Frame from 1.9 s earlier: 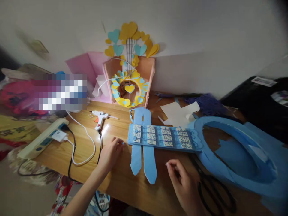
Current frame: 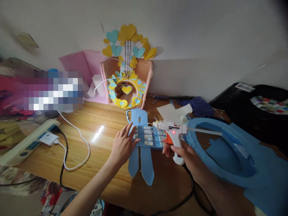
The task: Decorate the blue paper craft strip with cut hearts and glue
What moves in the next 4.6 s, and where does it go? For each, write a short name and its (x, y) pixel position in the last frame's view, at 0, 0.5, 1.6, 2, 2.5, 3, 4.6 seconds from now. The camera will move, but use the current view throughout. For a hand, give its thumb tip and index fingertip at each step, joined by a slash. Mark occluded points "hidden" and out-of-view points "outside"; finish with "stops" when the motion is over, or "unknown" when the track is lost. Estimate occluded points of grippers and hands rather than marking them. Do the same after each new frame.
white hot glue gun with orange trigger: (174, 131) (158, 130) (153, 127) (152, 126) (152, 125) (152, 126) (145, 149)
left hand: (139, 139)/(137, 128) (132, 139)/(129, 127) (118, 139)/(119, 134) (117, 139)/(118, 135) (117, 139)/(118, 135) (117, 139)/(118, 136) (136, 186)/(134, 173)
right hand: (171, 145)/(167, 151) (158, 137)/(157, 149) (152, 135)/(159, 146) (152, 135)/(159, 146) (153, 134)/(159, 145) (153, 134)/(158, 144) (132, 171)/(136, 166)

